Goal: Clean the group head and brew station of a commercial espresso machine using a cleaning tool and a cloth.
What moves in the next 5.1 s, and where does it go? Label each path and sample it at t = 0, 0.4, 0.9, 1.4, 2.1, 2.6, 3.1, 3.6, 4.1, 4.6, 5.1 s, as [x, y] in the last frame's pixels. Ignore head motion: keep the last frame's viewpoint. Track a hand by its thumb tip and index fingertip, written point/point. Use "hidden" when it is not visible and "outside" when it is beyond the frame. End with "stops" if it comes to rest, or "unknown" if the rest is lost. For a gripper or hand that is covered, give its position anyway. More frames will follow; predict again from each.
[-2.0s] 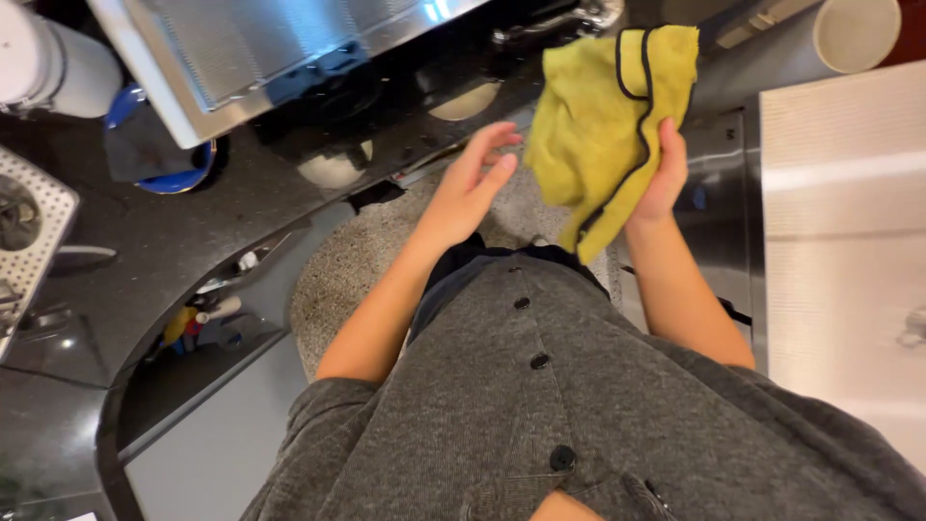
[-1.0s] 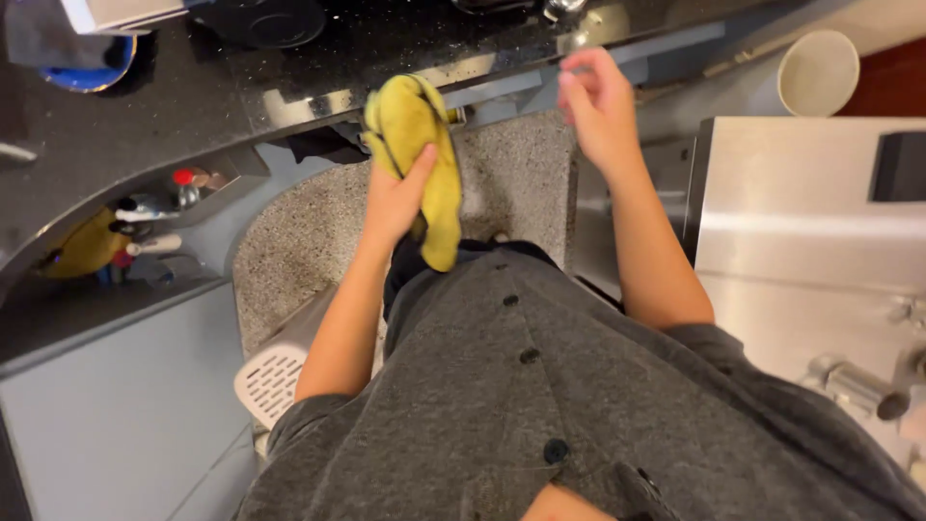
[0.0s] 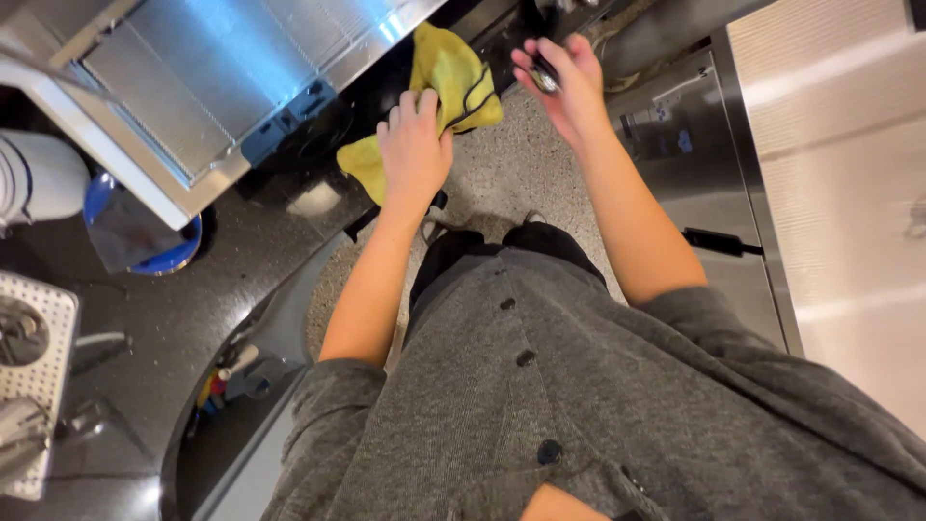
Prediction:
yellow cloth with black trim: [431, 104] [421, 110] [417, 143] [403, 160] [389, 155] [369, 176] stops
portafilter with black handle: [550, 43] [634, 72] [626, 90] [375, 206] [519, 125] [572, 24] [552, 15] [533, 28] stops
long black cleaning brush: hidden hidden [404, 32] [404, 32] [404, 32] [404, 32] [404, 32] [346, 61] [311, 2] [339, 22] [334, 39]
left hand: [447, 137]/[431, 103] [439, 122]/[430, 99] [442, 149]/[426, 121] [464, 184]/[432, 137] [454, 182]/[440, 157] [382, 171]/[371, 162] [475, 84]/[436, 28] [432, 93]/[420, 78] [423, 77]/[414, 65] [429, 74]/[419, 58] [419, 79]/[412, 68]
right hand: [547, 47]/[561, 41] [618, 121]/[603, 120] [586, 136]/[578, 125] [457, 168]/[445, 163] [559, 136]/[566, 120] [583, 41]/[583, 36] [542, 20]/[559, 21] outside outside outside outside

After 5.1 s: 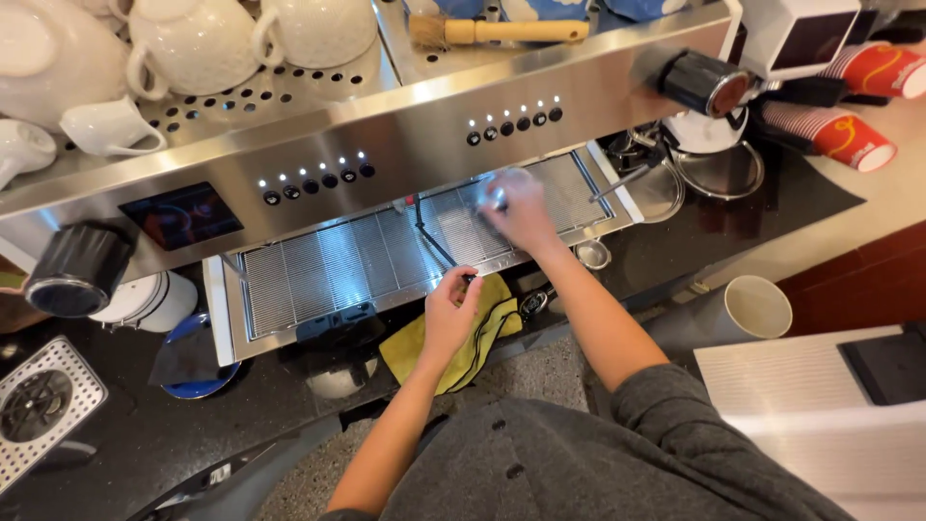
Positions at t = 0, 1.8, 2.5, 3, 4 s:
long black cleaning brush: [437, 243] [462, 238] [458, 272] stops
round steel filter basket: [502, 194] [497, 222] [561, 242] [571, 243] [591, 245]
left hand: [481, 279]/[476, 272] [480, 271]/[459, 259] [525, 293]/[518, 282] [549, 345]/[541, 323] [320, 345]/[337, 341]
right hand: [482, 211]/[487, 193] [485, 234]/[506, 206] [549, 262]/[569, 233] unknown

